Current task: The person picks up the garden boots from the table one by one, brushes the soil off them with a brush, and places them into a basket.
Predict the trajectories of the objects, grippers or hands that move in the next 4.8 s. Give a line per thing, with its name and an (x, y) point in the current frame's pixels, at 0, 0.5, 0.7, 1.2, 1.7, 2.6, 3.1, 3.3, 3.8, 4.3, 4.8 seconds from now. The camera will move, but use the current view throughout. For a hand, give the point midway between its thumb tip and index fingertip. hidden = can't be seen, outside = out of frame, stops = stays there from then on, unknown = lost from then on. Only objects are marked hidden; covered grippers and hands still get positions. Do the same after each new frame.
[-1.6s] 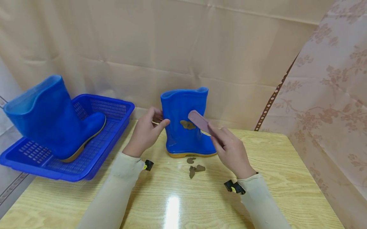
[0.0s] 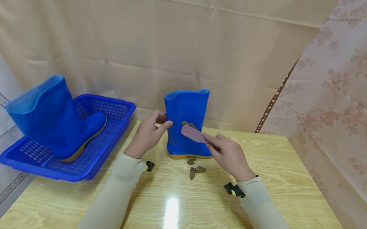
mauve hand brush: (200, 137) (203, 129) (201, 134) (202, 129) (200, 133) (201, 133) (203, 132) (199, 131) (201, 135) (197, 133) (200, 135)

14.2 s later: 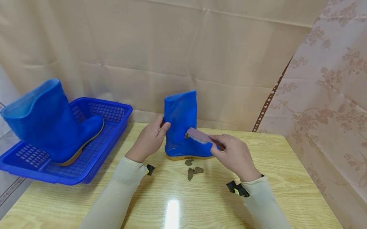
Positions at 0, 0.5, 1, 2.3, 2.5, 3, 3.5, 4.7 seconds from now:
mauve hand brush: (205, 138) (206, 134) (201, 134) (206, 137) (203, 135) (213, 134) (224, 138) (242, 155)
brown soil clump: (187, 135) (200, 160) (209, 172) stops
right hand: (211, 141) (213, 138) (206, 138) (210, 140) (209, 140) (220, 145) (230, 149) (246, 162)

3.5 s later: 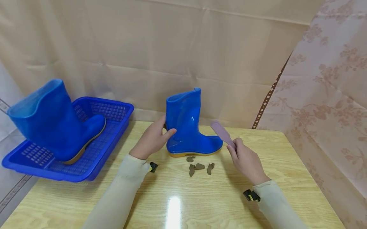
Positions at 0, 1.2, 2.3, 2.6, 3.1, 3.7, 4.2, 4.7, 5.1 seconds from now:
blue rubber boot: (186, 126) (186, 126) (186, 127) (187, 127) (187, 125) (153, 102) (94, 87) (85, 96) (96, 105)
mauve hand brush: (224, 135) (242, 151) (236, 159) (240, 171) stops
left hand: (176, 120) (176, 121) (175, 134) (174, 133) (173, 131) (133, 107) (73, 99) (69, 102) (79, 100)
right hand: (230, 146) (246, 158) (240, 149) (217, 146) (215, 150) (216, 150) (214, 152) stops

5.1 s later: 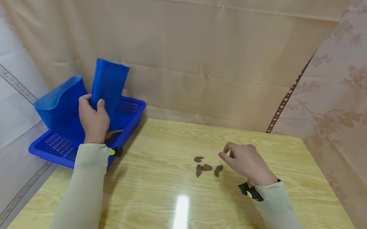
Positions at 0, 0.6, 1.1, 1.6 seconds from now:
blue rubber boot: (110, 101) (93, 119) stops
left hand: (95, 95) (94, 96) (160, 106) (178, 118)
right hand: (221, 155) (221, 157) (225, 148) (230, 137)

